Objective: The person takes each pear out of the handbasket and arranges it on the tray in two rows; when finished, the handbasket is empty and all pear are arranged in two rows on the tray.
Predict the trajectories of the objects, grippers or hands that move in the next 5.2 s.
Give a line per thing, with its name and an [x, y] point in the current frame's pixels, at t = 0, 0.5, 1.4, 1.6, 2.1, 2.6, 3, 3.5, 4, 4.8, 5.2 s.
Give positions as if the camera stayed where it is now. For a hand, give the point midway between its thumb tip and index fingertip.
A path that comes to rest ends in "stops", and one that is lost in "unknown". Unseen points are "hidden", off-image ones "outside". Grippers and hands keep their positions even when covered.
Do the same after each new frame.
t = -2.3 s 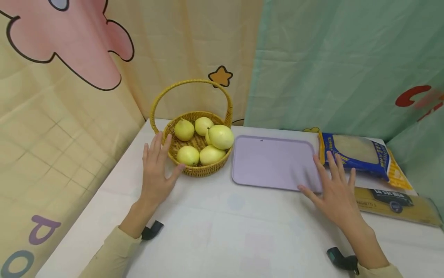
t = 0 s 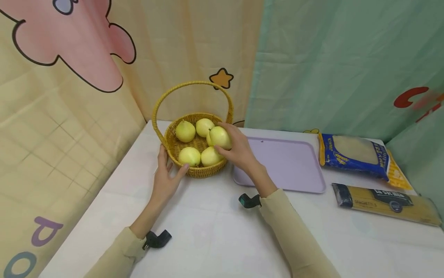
pale yellow-green pear: [221, 137] [223, 135] [253, 123] [254, 127] [254, 138] [247, 141] stops
right hand: [214, 134] [218, 132] [250, 120] [251, 125] [251, 136] [249, 135] [250, 135] [249, 123] [225, 125] [198, 143] [198, 145]

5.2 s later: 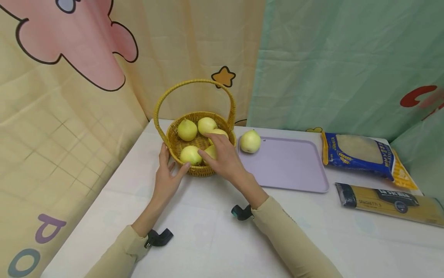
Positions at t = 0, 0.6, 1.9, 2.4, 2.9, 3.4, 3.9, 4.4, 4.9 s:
pale yellow-green pear: [191, 155] [191, 155] [189, 154] [188, 153] [190, 143] [208, 139] [228, 133] [246, 127] [261, 127]
right hand: [199, 144] [197, 139] [183, 154] [182, 154] [185, 142] [203, 139] [223, 131] [243, 124] [257, 123]

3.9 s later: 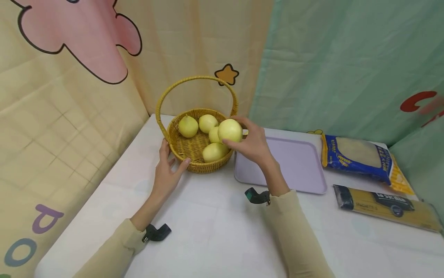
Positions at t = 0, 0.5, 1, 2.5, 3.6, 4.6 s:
pale yellow-green pear: [230, 131] [248, 126] [262, 126] [277, 140] stops
right hand: [225, 130] [245, 123] [259, 123] [277, 134] [278, 118] [232, 130]

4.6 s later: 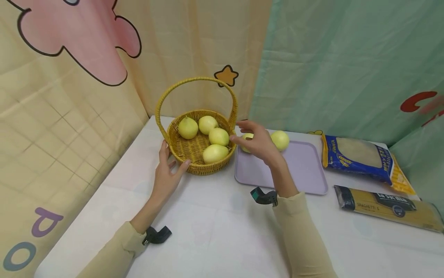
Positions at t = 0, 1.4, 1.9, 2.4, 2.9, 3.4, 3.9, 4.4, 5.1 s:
pale yellow-green pear: [215, 154] [215, 154] [215, 153] [214, 153] [203, 156] [195, 154] [195, 154] stops
right hand: [232, 130] [208, 143] [207, 148] [206, 153] [197, 158] [189, 154] [188, 155] [188, 153] [189, 150]

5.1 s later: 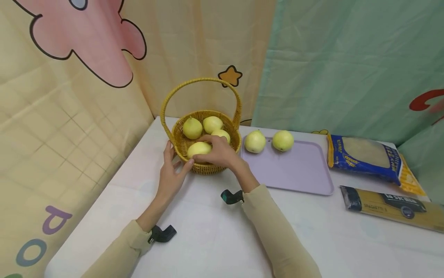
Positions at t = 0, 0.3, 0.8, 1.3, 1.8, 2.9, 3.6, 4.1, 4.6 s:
pale yellow-green pear: [200, 151] [202, 147] [214, 136] [231, 127] [248, 122] [275, 123] [313, 131] [312, 140] [312, 142]
right hand: [194, 150] [197, 144] [210, 130] [227, 122] [244, 116] [272, 119] [314, 125] [312, 137] [313, 136]

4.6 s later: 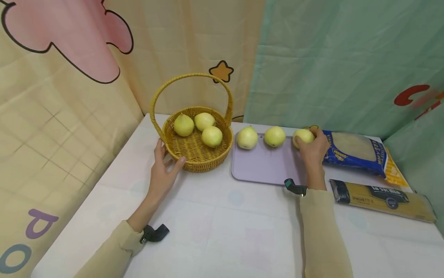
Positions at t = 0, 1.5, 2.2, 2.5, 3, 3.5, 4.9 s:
right hand: [304, 132] [299, 116] [279, 110] [262, 113] [238, 123] [224, 132] [203, 127]

